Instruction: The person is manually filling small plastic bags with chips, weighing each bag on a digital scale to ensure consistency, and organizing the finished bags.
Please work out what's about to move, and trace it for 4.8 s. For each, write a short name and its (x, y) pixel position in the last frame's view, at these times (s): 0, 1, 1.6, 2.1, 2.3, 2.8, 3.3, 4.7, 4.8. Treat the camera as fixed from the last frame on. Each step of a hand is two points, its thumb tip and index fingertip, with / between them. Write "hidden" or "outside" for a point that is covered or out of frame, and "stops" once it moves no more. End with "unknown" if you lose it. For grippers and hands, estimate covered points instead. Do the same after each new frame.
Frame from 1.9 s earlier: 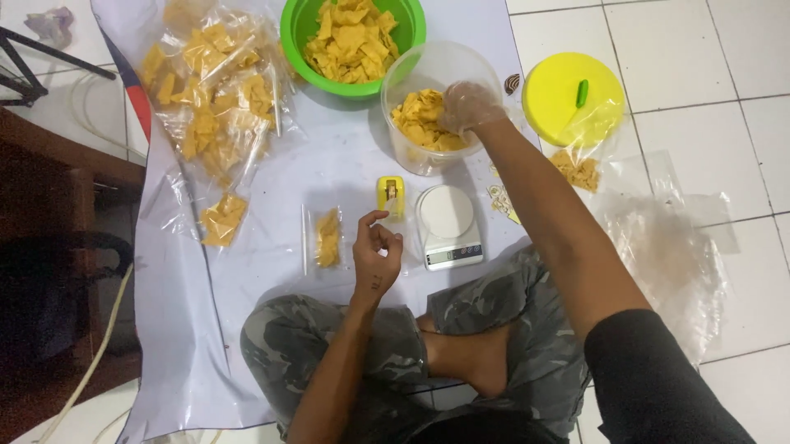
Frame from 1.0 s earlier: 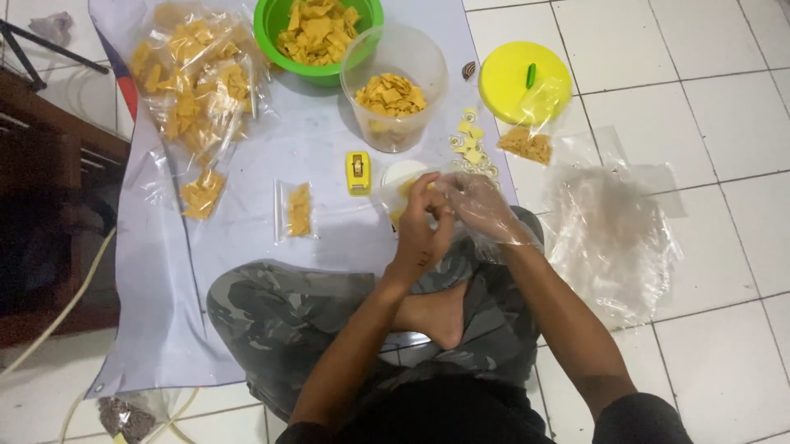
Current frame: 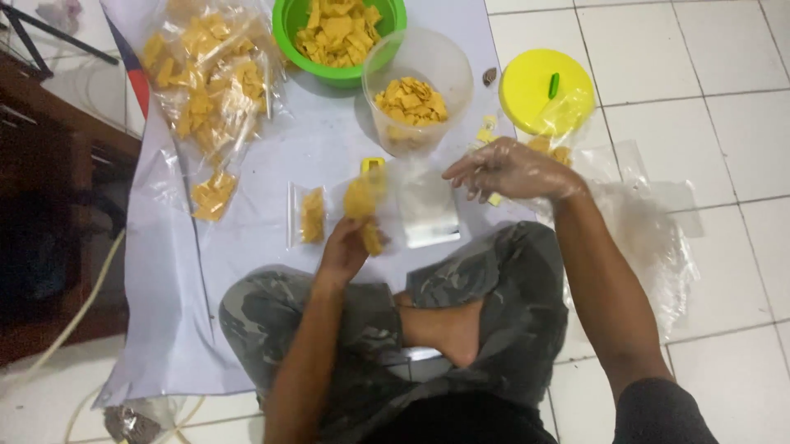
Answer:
small clear plastic bag for chips: (380, 207) (355, 207) (356, 195) (371, 205) (366, 203) (383, 230) (438, 228) (454, 250) (452, 252)
pinch of yellow chips: hidden (419, 106) (389, 184) hidden hidden hidden hidden hidden hidden
left hand: (359, 221)/(366, 215) (319, 194)/(350, 195) (316, 196)/(346, 191) (332, 201)/(362, 190) (354, 208)/(364, 192) (394, 238)/(388, 213) (409, 235)/(406, 223) (415, 240)/(426, 237) (413, 237)/(425, 235)
right hand: (479, 181)/(450, 174) (423, 95)/(425, 96) (392, 179)/(394, 170) (426, 145)/(433, 147) (418, 203)/(436, 165) (418, 222)/(415, 208) (462, 218)/(455, 211) (500, 232)/(497, 232) (500, 232)/(498, 233)

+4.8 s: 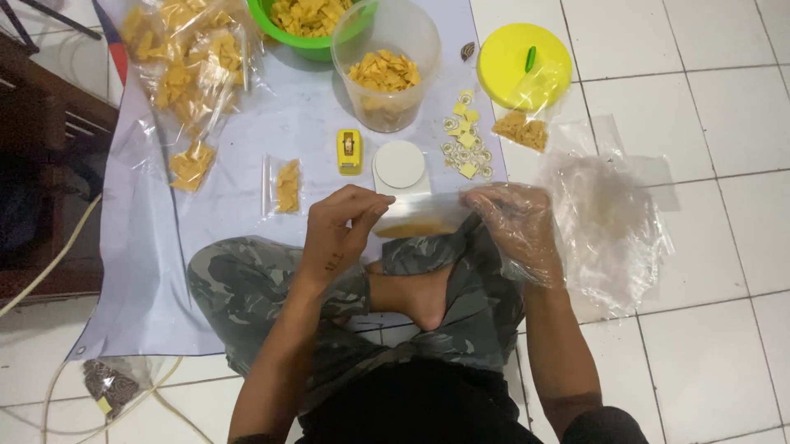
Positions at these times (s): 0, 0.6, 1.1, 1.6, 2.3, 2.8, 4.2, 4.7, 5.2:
small clear plastic bag for chips: (422, 217) (415, 235) (401, 198) (399, 182) (404, 175) (405, 175) (412, 200) (401, 218) (400, 213)
left hand: (384, 201)/(395, 199) (364, 217)/(386, 208) (380, 184)/(384, 179) (387, 206)/(390, 204) (390, 198)/(395, 195) (391, 204)/(395, 199) (375, 171)/(379, 168) (350, 198)/(378, 198) (358, 204)/(366, 186)
right hand: (469, 199)/(469, 201) (455, 243)/(452, 223) (434, 168)/(430, 165) (435, 206)/(436, 204) (439, 201)/(438, 200) (437, 200)/(436, 199) (458, 156)/(456, 151) (467, 193)/(449, 182) (450, 190)/(450, 183)

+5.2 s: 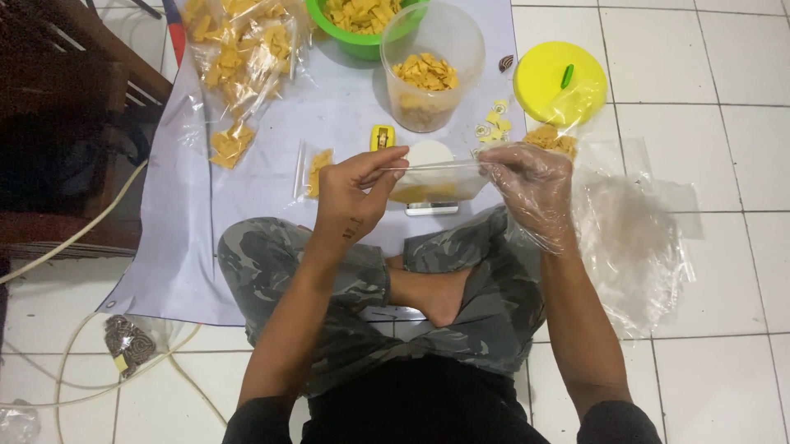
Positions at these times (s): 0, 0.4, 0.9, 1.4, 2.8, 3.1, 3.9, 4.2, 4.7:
small clear plastic bag for chips: (436, 181) (430, 187) (437, 181) (437, 192) stops
left hand: (398, 168)/(408, 149) (389, 157)/(412, 159) (400, 159)/(409, 145) (395, 175)/(410, 163) (402, 194)/(414, 171) (402, 181)/(412, 168) (399, 182)/(408, 155) (400, 180)/(417, 170) (396, 187)/(405, 153)
right hand: (484, 165)/(485, 157) (487, 167)/(485, 169) (479, 163)/(482, 156) (492, 176)/(484, 164) (488, 162)/(489, 156) (488, 166)/(487, 157) (488, 172)/(491, 148) (494, 166)/(492, 156) (489, 180)/(491, 167)

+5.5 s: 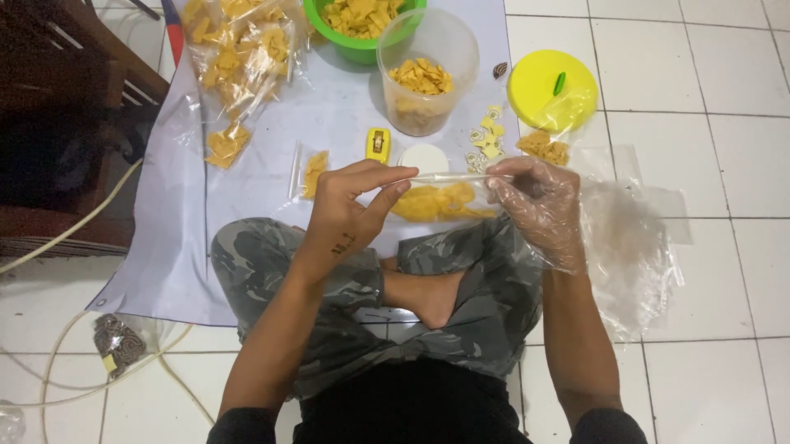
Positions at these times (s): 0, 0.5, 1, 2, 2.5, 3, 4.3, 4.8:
small clear plastic bag for chips: (441, 200) (444, 196) (438, 213) (454, 181) (443, 175) (442, 177) (441, 178) (435, 201)
left hand: (403, 181)/(418, 173) (407, 185)/(428, 177) (439, 207)/(438, 162) (334, 158)/(343, 153) (371, 157)/(367, 168) (378, 162)/(373, 168) (366, 182)/(370, 195) (416, 176)/(403, 167)
right hand: (484, 185)/(491, 170) (471, 201)/(472, 159) (466, 209)/(458, 200) (469, 171)/(460, 172) (457, 177)/(448, 182) (459, 177)/(450, 181) (456, 169)/(448, 169) (450, 191)/(441, 186)

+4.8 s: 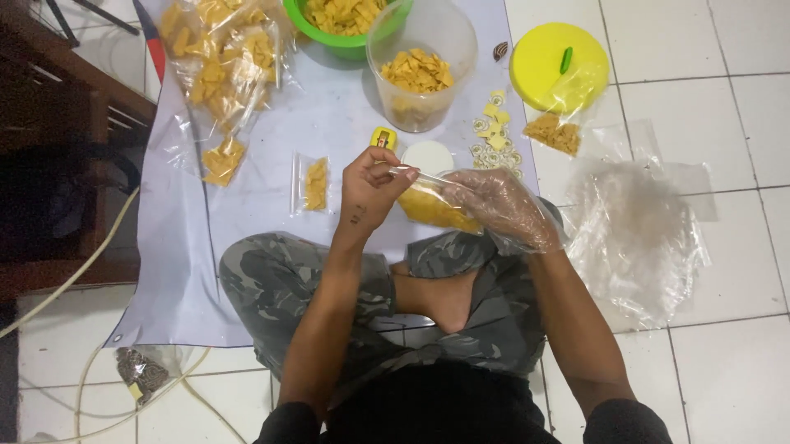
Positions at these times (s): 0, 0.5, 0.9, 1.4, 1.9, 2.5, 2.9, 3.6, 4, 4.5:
small clear plastic bag for chips: (434, 201) (444, 198) (447, 204) (445, 210) (445, 209) (450, 218) (437, 226) (368, 215) (321, 154) (253, 67)
left hand: (413, 174)/(397, 165) (422, 200)/(426, 199) (453, 204)/(457, 204) (445, 194)/(446, 203) (454, 197)/(427, 232) (458, 216)/(450, 207) (410, 225)/(407, 229) (349, 207)/(351, 215) (306, 153)/(313, 157) (350, 170)/(350, 166)
right hand: (449, 192)/(439, 185) (468, 198)/(460, 186) (461, 206)/(452, 193) (460, 213)/(444, 197) (467, 208)/(450, 198) (459, 227)/(463, 223) (467, 234)/(470, 207) (573, 227)/(575, 215) (581, 231)/(583, 221) (596, 246)/(601, 238)

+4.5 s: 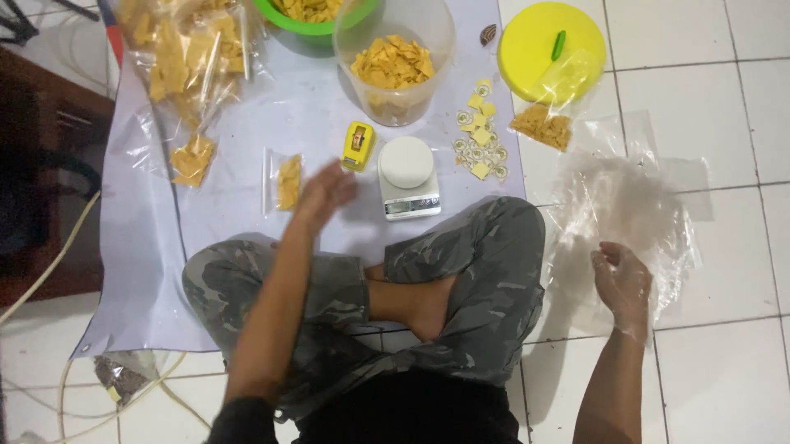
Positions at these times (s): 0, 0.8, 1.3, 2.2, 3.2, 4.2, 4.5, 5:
small clear plastic bag: hidden (625, 241) (630, 247) (513, 246) (400, 216) (373, 171) (376, 170) (369, 150)
left hand: (337, 168)/(339, 161) (356, 194)/(361, 189) (362, 198)/(365, 191) (473, 227)/(479, 219) (421, 232)/(380, 185) (366, 177)/(371, 151) (366, 177)/(361, 135) (353, 145)/(352, 127)
right hand: (597, 259)/(603, 249) (628, 241)/(646, 237) (626, 260)/(634, 255) (590, 227)/(595, 198) (419, 229)/(445, 250) (389, 191)/(392, 195) (397, 155)/(396, 178) (419, 56)/(423, 62)

